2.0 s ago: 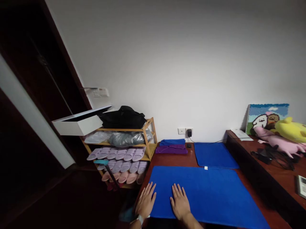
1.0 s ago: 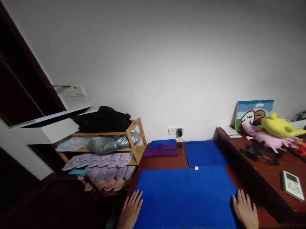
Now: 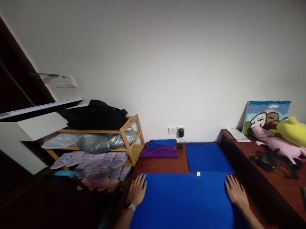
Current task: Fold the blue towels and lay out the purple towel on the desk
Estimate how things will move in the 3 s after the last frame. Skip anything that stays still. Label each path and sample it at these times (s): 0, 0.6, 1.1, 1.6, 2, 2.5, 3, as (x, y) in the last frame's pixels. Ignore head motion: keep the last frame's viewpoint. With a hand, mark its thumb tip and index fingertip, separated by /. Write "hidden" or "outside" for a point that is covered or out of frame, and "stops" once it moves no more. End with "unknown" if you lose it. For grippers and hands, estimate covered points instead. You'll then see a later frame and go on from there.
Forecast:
right hand: (225, 184)/(227, 175) (179, 183)/(179, 174) (213, 184)/(215, 175) (229, 186)/(231, 178) (222, 183)/(223, 177) (183, 184)/(185, 175) (232, 189)/(233, 181)

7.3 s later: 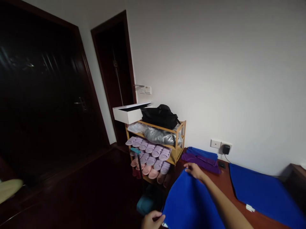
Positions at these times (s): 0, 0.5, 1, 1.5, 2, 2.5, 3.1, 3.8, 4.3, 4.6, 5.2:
blue towel: (190, 204) (200, 203) outside outside (219, 221) (216, 216) stops
left hand: (165, 213)/(164, 216) (181, 213)/(176, 212) outside outside (195, 223)/(189, 225) outside/(185, 228) (206, 218)/(214, 220) (206, 189)/(202, 179) (208, 192)/(209, 187) (249, 217)/(248, 206) (205, 196)/(201, 184)
right hand: (185, 170)/(184, 168) (245, 182)/(236, 175) outside/(301, 191) outside (213, 194)/(209, 191) outside/(248, 228) (238, 207)/(241, 199) (239, 208)/(242, 200) (244, 209)/(245, 200) (243, 215)/(241, 202) (243, 210)/(244, 202)

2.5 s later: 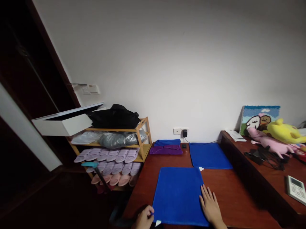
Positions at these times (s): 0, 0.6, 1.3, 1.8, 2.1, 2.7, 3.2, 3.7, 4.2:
left hand: (153, 216)/(154, 215) (170, 196)/(175, 195) (171, 174)/(168, 167) (172, 175)/(174, 170) (199, 179)/(199, 172) (171, 180)/(167, 172) (184, 196)/(184, 186) (197, 190)/(197, 181) (166, 193)/(162, 182)
right hand: (200, 197)/(200, 187) (194, 176)/(196, 169) (195, 176)/(197, 169) (197, 175)/(198, 168) (197, 179)/(196, 171) (197, 176)/(198, 170) (198, 186)/(199, 178) stops

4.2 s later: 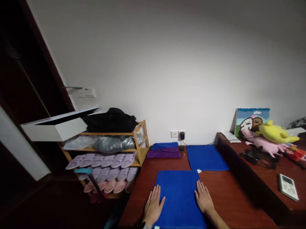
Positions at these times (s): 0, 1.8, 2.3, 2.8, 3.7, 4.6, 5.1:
left hand: (164, 197)/(161, 185) (206, 214)/(206, 199) (164, 209)/(163, 198) (161, 209)/(161, 197) (165, 193)/(162, 184) (187, 185)/(186, 177) (160, 187)/(158, 179)

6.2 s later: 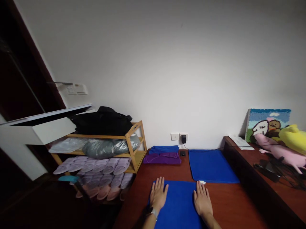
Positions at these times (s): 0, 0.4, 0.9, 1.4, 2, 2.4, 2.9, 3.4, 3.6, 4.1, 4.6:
left hand: (168, 185)/(164, 177) (162, 185)/(157, 177) (198, 200)/(198, 186) (162, 194)/(157, 184) (167, 192)/(164, 181) (195, 193)/(194, 183) (164, 187)/(161, 178) (171, 187)/(169, 178) (194, 200)/(194, 189) (157, 202)/(153, 191) (157, 203)/(154, 190)
right hand: (195, 191)/(197, 182) (194, 192)/(196, 183) (195, 198)/(195, 186) (195, 193)/(198, 184) (194, 192)/(197, 183) (195, 196)/(196, 185) (195, 193)/(198, 183) (195, 197)/(198, 187) (196, 199)/(197, 189) (196, 196)/(198, 186) (199, 219)/(201, 205)

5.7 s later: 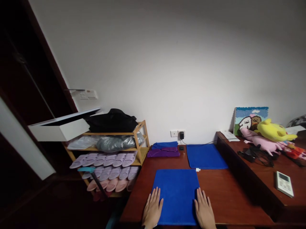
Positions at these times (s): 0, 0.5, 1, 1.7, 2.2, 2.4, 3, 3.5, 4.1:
left hand: (162, 199)/(160, 188) (180, 200)/(179, 187) (168, 198)/(165, 188) (172, 193)/(171, 181) (172, 186)/(170, 178) (164, 186)/(162, 177) (165, 186)/(162, 178) (175, 182)/(174, 173) (164, 175)/(163, 169)
right hand: (194, 200)/(196, 190) (193, 208)/(195, 197) (194, 208)/(196, 197) (191, 187)/(194, 179) (192, 187)/(194, 179) (192, 186)/(194, 179) (191, 177)/(193, 171) stops

